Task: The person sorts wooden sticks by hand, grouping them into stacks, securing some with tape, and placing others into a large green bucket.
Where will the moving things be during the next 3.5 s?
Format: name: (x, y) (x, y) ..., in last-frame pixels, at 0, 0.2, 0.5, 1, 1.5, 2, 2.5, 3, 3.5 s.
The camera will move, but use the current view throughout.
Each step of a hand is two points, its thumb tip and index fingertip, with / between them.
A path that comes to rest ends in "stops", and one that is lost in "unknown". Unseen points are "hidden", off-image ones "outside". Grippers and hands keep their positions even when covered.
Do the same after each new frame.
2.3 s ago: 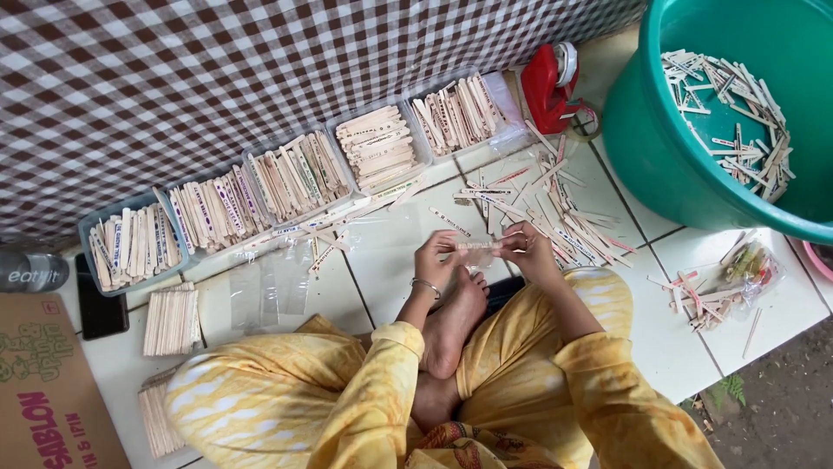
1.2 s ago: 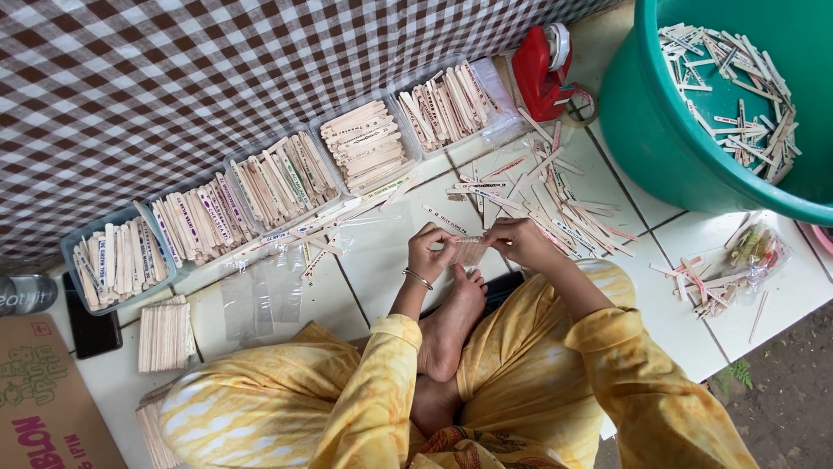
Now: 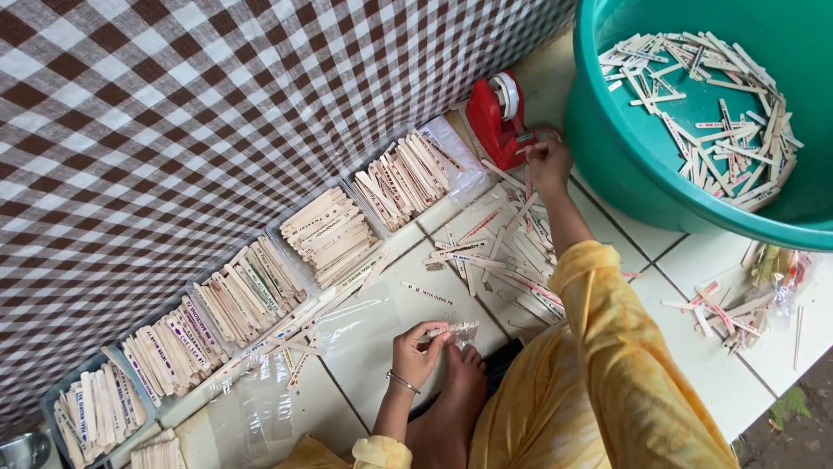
plastic-wrapped pack of wooden sticks: (461, 334) (453, 328) (436, 321) (406, 397) outside outside (169, 454) outside outside
bunch of loose printed wooden sticks: (523, 250) (523, 250) (523, 250) (523, 250) (523, 250) (523, 250) (523, 250) (523, 250) (549, 256)
small piece of clear tape: (527, 143) (513, 171) (453, 300) hidden hidden hidden hidden hidden hidden
left hand: (447, 333)/(447, 326) (437, 328)/(438, 320) (425, 322)/(418, 322) (389, 385)/(372, 390) outside outside (206, 462)/(133, 455) (234, 429)/(196, 400) (443, 330)/(432, 263)
right hand: (530, 148)/(529, 151) (516, 172)/(516, 168) (452, 317)/(452, 269) (419, 390)/(432, 372) outside/(392, 459) (393, 467)/(381, 442) (528, 384)/(524, 361) (560, 303)/(567, 266) (577, 310)/(582, 237)

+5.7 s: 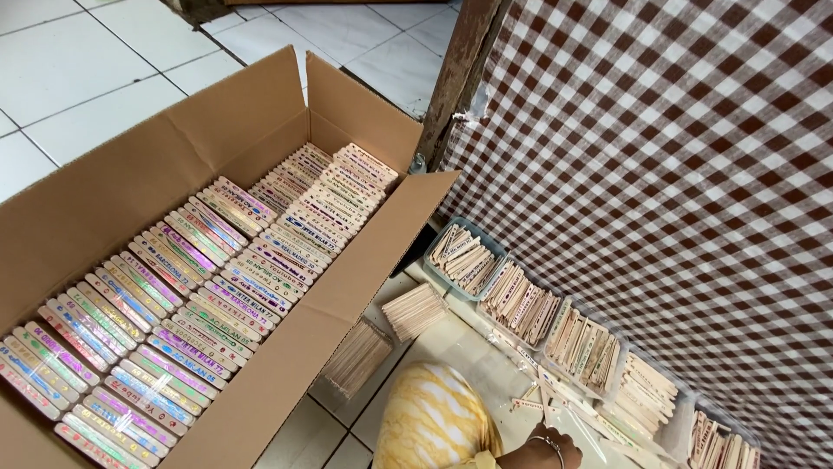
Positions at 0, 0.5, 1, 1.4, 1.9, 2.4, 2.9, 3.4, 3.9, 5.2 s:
empty clear plastic bag: (574, 446) (574, 446) (573, 447) (545, 463) (545, 461) (542, 463) (533, 458) (531, 462) (528, 462) outside

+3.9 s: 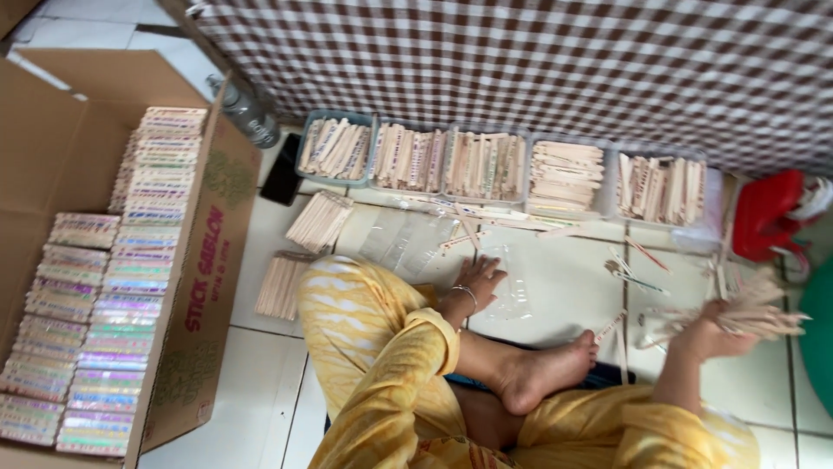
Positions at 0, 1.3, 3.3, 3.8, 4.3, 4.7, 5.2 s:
bunch of loose printed wooden sticks: (742, 317) (721, 319) (700, 319) (699, 319) (695, 320) stops
left hand: (494, 296)/(505, 274) (332, 257)/(385, 283) (531, 417)/(534, 402) (532, 404)/(535, 403) (532, 402)/(536, 402) (536, 406)/(541, 406) (537, 409)/(542, 407)
right hand: (733, 301)/(773, 314) (699, 307)/(722, 307) (682, 308)/(692, 317) (684, 308)/(694, 317) (677, 304)/(696, 316) stops

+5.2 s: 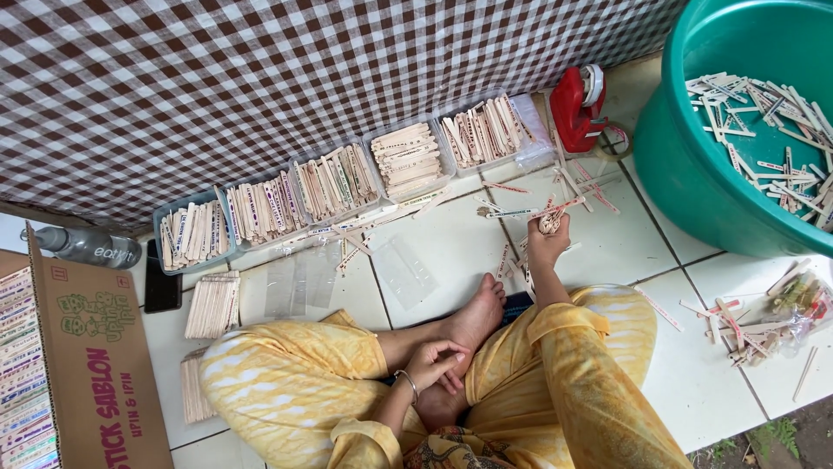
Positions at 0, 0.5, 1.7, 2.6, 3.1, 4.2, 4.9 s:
bunch of loose printed wooden sticks: (551, 221) (512, 214) (452, 232) (474, 236) (477, 219) (462, 234) (461, 256)
left hand: (464, 359)/(471, 354) (477, 285)/(448, 257) (464, 231)/(457, 226) (481, 238)/(477, 227) (484, 225)/(475, 217) (470, 224)/(462, 220) (476, 243)/(465, 239)
right hand: (533, 216)/(547, 212) (497, 227)/(508, 214) (494, 278)/(533, 263) (559, 248)/(565, 244) (593, 216)/(597, 212) (492, 214)/(488, 205) (480, 245)/(480, 238)

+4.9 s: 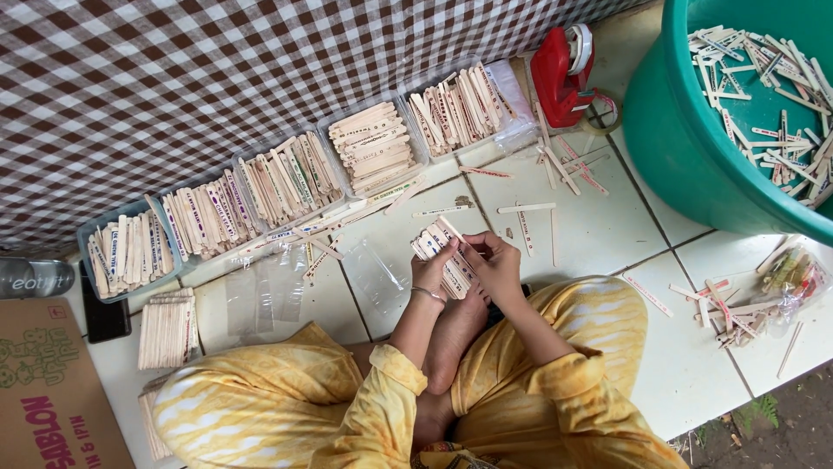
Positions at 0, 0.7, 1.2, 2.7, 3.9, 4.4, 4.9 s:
bunch of loose printed wooden sticks: (445, 258) (434, 270) (437, 269) (430, 271) (438, 263) (451, 256) (444, 257)
left hand: (461, 243)/(448, 237) (454, 256)/(435, 250) (453, 257)/(436, 249) (448, 258)/(429, 248) (443, 254)/(436, 259) stops
right hand: (465, 246)/(464, 238) (451, 260)/(452, 253) (448, 263)/(455, 252) (445, 266)/(455, 249) (444, 275)/(457, 246) (457, 263)/(474, 238) (447, 269)/(463, 239)

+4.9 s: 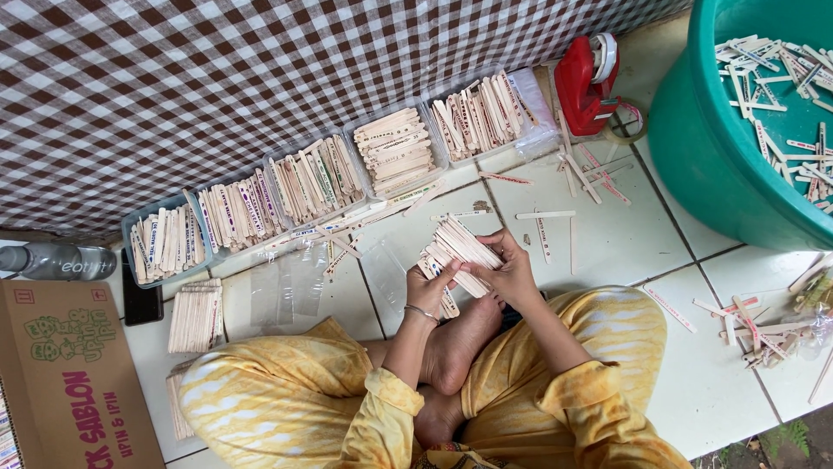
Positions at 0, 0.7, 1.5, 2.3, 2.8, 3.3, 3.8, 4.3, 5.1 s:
bunch of loose printed wooden sticks: (461, 257) (460, 253) (456, 248) (478, 231) (476, 232) (455, 253) (437, 252) (439, 250) (447, 231)
left hand: (462, 258)/(453, 260) (458, 255)/(451, 253) (440, 244)/(449, 253) (467, 244)/(464, 248) (464, 249)/(460, 244) (440, 248)/(433, 240) (425, 237)/(426, 244) (444, 276)/(437, 231) (428, 307)/(419, 275)
right hand: (464, 268)/(481, 240) (462, 271)/(481, 239) (452, 275)/(479, 240) (473, 257)/(507, 226) (473, 264)/(502, 224) (456, 279)/(463, 237) (438, 274)/(436, 236) (443, 271)/(438, 229) (452, 257)/(455, 215)

